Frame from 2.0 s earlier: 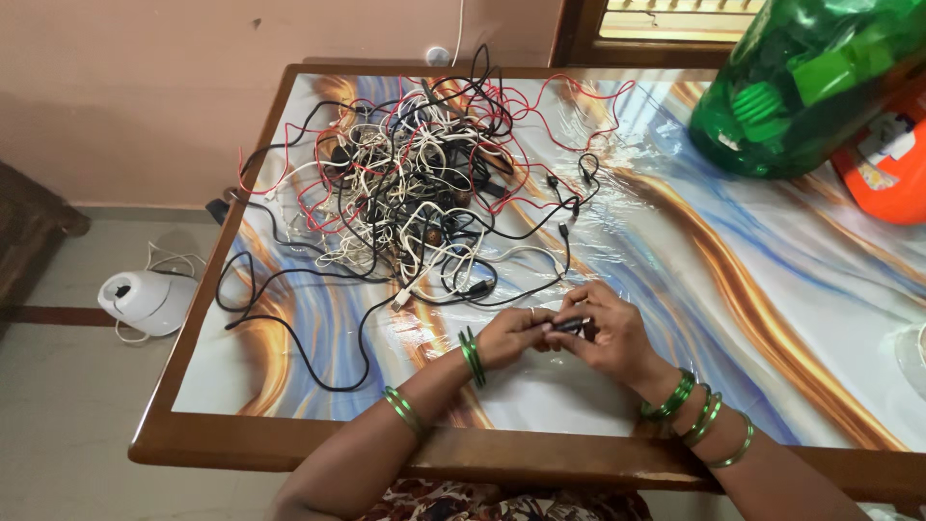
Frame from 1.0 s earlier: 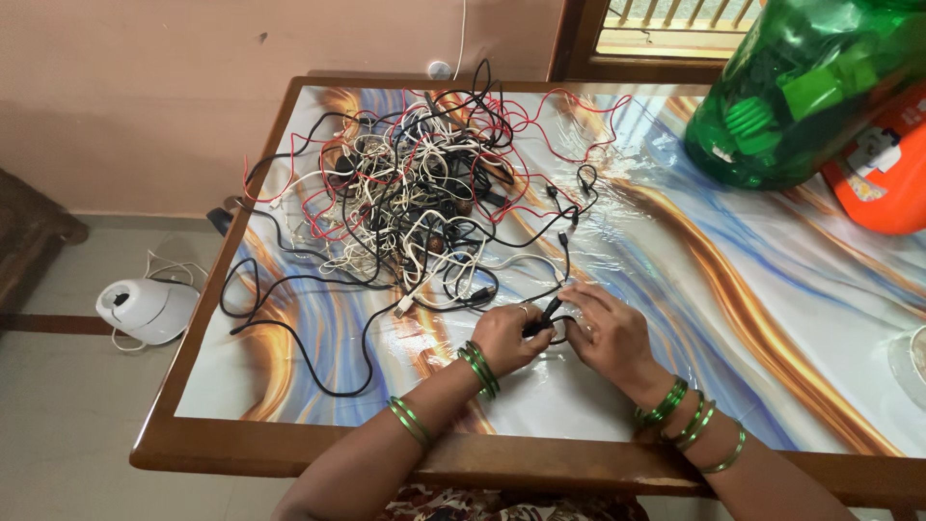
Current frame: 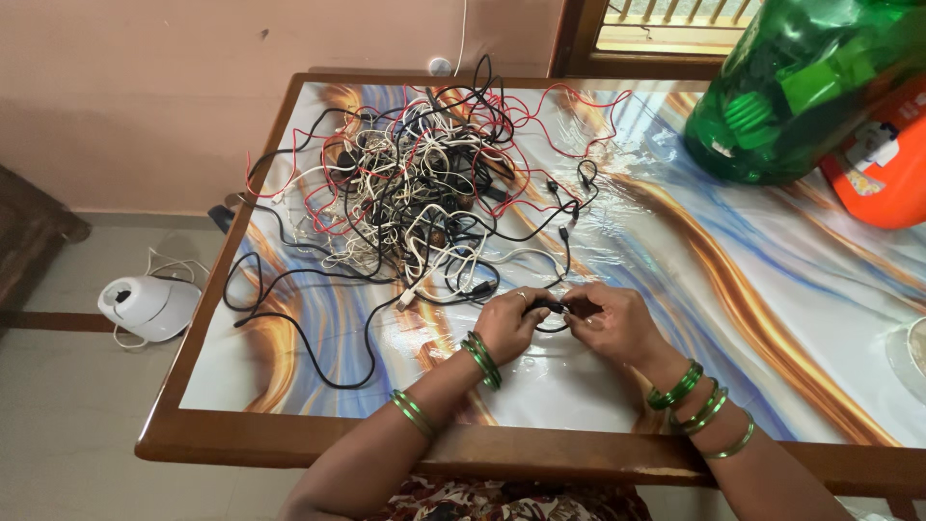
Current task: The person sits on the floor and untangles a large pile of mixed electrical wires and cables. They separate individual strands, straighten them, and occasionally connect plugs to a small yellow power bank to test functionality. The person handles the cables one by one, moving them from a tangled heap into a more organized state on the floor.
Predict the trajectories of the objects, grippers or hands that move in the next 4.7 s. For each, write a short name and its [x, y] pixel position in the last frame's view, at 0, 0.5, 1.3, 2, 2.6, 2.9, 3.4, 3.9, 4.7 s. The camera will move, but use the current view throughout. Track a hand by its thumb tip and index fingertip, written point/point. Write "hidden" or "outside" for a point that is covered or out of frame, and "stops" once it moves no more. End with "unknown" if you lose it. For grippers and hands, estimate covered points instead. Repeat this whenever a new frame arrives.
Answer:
short coiled black cable: [550, 310] [556, 308] [551, 308] [556, 310] [558, 309] [559, 309] [561, 286] [545, 311] [605, 244]
left hand: [546, 311]/[550, 299] [546, 309]/[557, 304] [558, 328]/[556, 296] [541, 329]/[543, 315] [539, 325]/[556, 302] [535, 323]/[555, 305] [524, 297]/[543, 284] [549, 324]/[552, 289] [547, 312]/[539, 258]
right hand: [569, 318]/[566, 297] [568, 314]/[563, 289] [577, 303]/[573, 291] [576, 308]/[572, 297] [592, 311]/[570, 298] [593, 309]/[571, 296] [607, 289]/[589, 274] [572, 310]/[562, 299] [626, 255]/[619, 242]

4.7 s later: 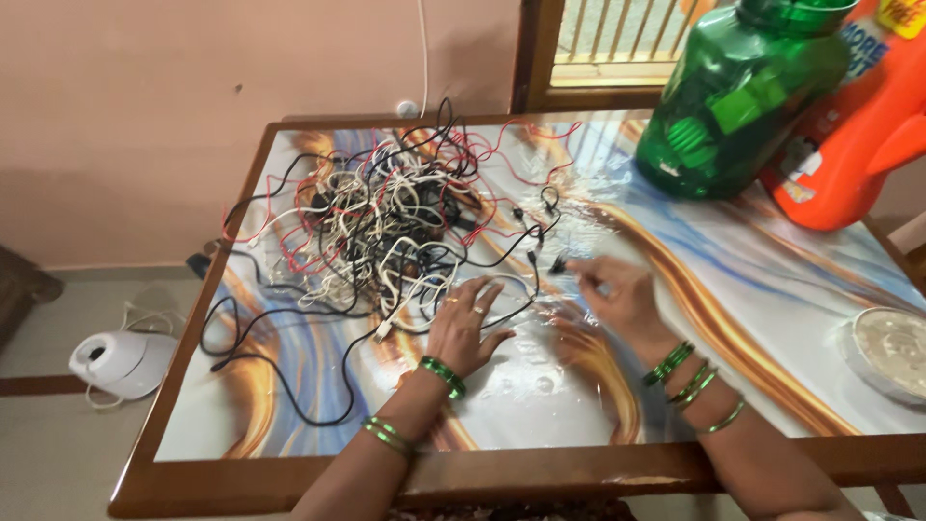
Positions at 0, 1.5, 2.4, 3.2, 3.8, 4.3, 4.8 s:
long black cable with strap: [294, 399] [294, 399] [411, 343] [519, 292] [563, 265] [622, 258] [567, 264]
left hand: [514, 335]/[502, 284] [462, 308]/[447, 279] [504, 333]/[503, 322] [479, 309]/[472, 311] [468, 314]/[473, 313] [451, 292]/[440, 301] [489, 329]/[476, 328]
right hand: [579, 275]/[572, 264] [494, 339]/[488, 288] [502, 339]/[499, 305] [687, 255]/[702, 221] [607, 263]/[599, 265] [624, 237]/[647, 216] [499, 335]/[498, 295]

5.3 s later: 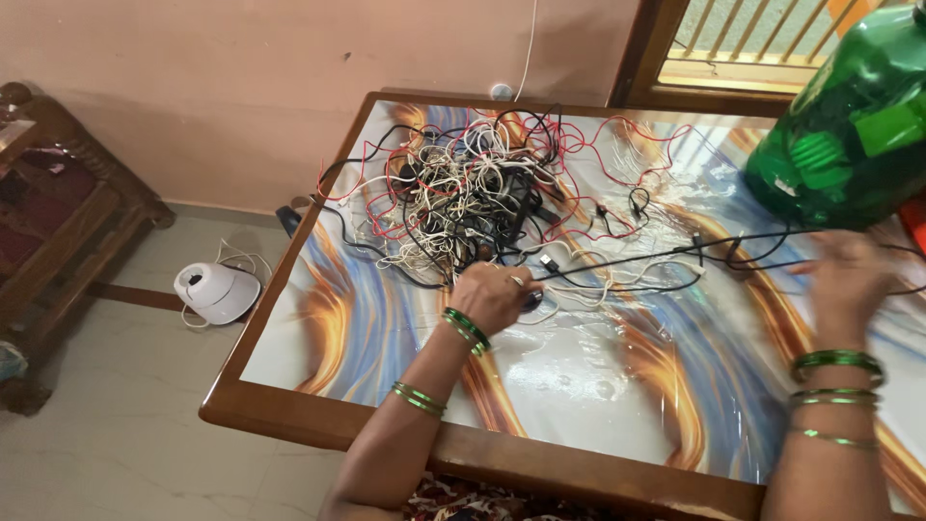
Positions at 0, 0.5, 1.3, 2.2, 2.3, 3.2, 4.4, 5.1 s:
long black cable with strap: [709, 243] [738, 264] [716, 278] [717, 233] [717, 234] [752, 286] [726, 293] [705, 380]
left hand: [541, 281]/[519, 287] [525, 271]/[508, 274] [544, 312]/[551, 292] [398, 225]/[375, 215] [404, 226]/[388, 218] [507, 292]/[492, 281] [548, 317]/[546, 320] [475, 268]/[475, 275]
right hand: [811, 253]/[803, 248] [813, 267]/[836, 237] [619, 284]/[622, 282] [809, 246]/[808, 244] [811, 247]/[810, 246] [662, 267]/[662, 257] [603, 296]/[594, 286] [748, 257]/[768, 251]

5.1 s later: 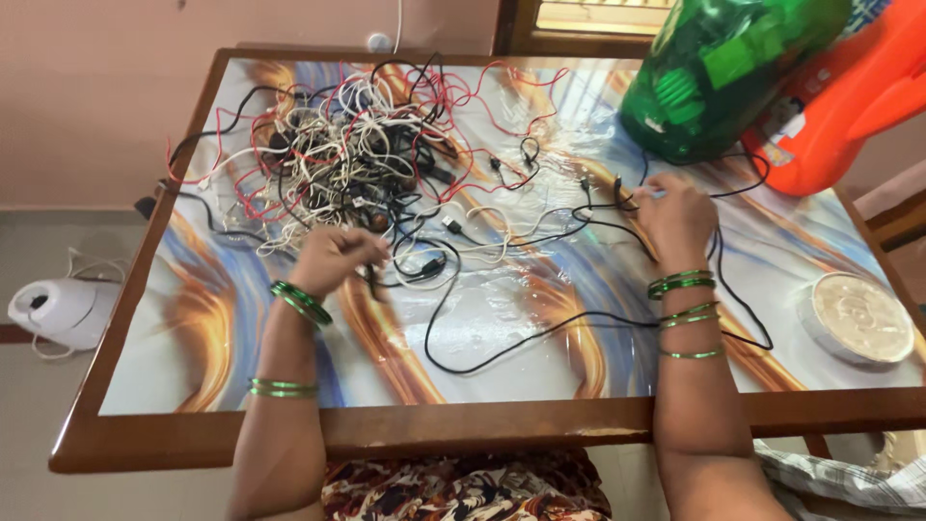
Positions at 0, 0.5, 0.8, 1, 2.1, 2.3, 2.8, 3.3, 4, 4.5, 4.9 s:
long black cable with strap: [608, 311] [611, 318] [611, 328] [614, 331] [630, 292] [611, 290] [580, 294] [588, 302] [604, 309] [589, 304] [615, 295]
left hand: [377, 239]/[379, 246] [423, 242]/[416, 238] [432, 247]/[427, 245] [435, 247]/[432, 244] [503, 312]/[506, 300] [492, 300]/[504, 318] [343, 216]/[361, 219] [412, 236]/[428, 226] [482, 301]/[477, 322] [430, 236]/[443, 230] [475, 284]/[464, 290]
right hand: [634, 191]/[650, 183] [568, 249]/[583, 236] [556, 219]/[564, 217] [609, 215]/[609, 186] [509, 248]/[501, 225] [508, 244]/[501, 223] [450, 320]/[437, 317] [476, 320]/[488, 312] [504, 260]/[501, 253] [468, 307]/[467, 296] [495, 261]/[498, 251]

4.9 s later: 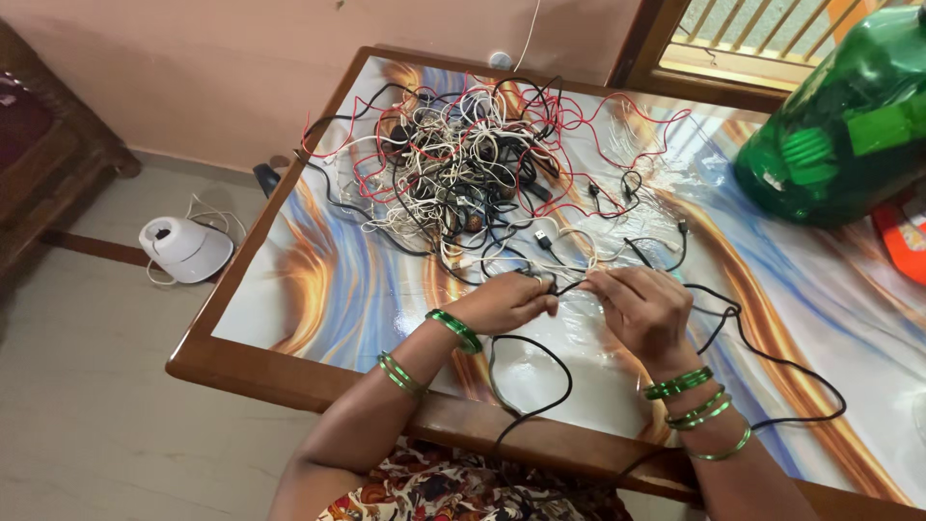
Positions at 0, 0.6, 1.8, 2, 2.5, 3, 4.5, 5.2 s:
long black cable with strap: [702, 347] [669, 361] [689, 340] [690, 342] [647, 299] [624, 295] [555, 278] [555, 293]
left hand: [554, 303]/[540, 307] [527, 245]/[543, 242] [548, 276]/[540, 274] [557, 302]/[542, 322] [536, 251]/[552, 248] [541, 302]/[541, 294] [544, 272]/[552, 287] [557, 320]/[531, 310]
right hand: [585, 285]/[592, 276] [540, 324]/[537, 316] [585, 304]/[572, 298] [625, 283]/[605, 269] [570, 320]/[549, 306] [591, 300]/[582, 295] [579, 288]/[572, 284] [587, 299]/[579, 294]

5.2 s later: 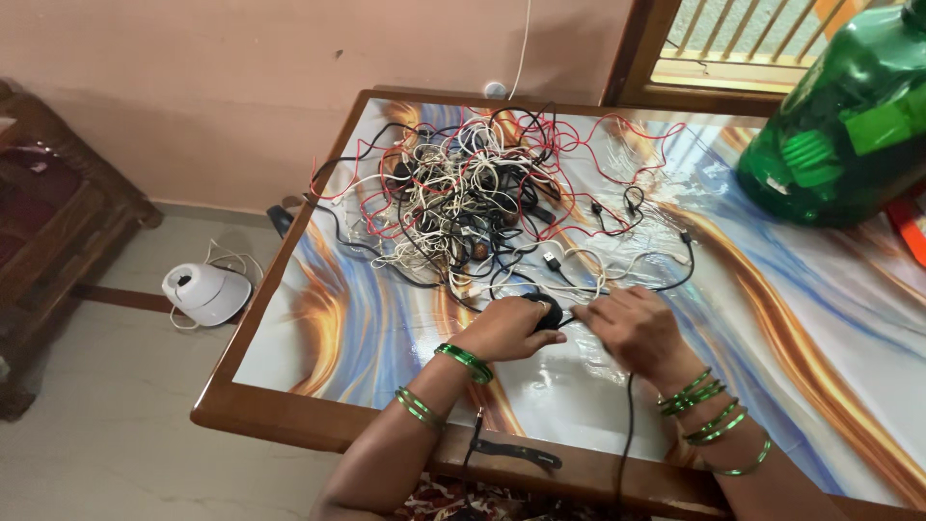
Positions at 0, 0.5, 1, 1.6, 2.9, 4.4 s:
long black cable with strap: [557, 311] [571, 245] [557, 262] [607, 265] [617, 247] [607, 335]
left hand: [562, 338]/[535, 329] [462, 245]/[441, 253] [393, 223]/[381, 237] [529, 275]/[508, 282] [511, 265]/[487, 270] [577, 319]/[604, 347]
right hand: [588, 315]/[580, 310] [751, 252]/[751, 244] [750, 275]/[776, 238] [601, 278]/[608, 251] [758, 230]/[742, 240] [597, 307]/[582, 296]

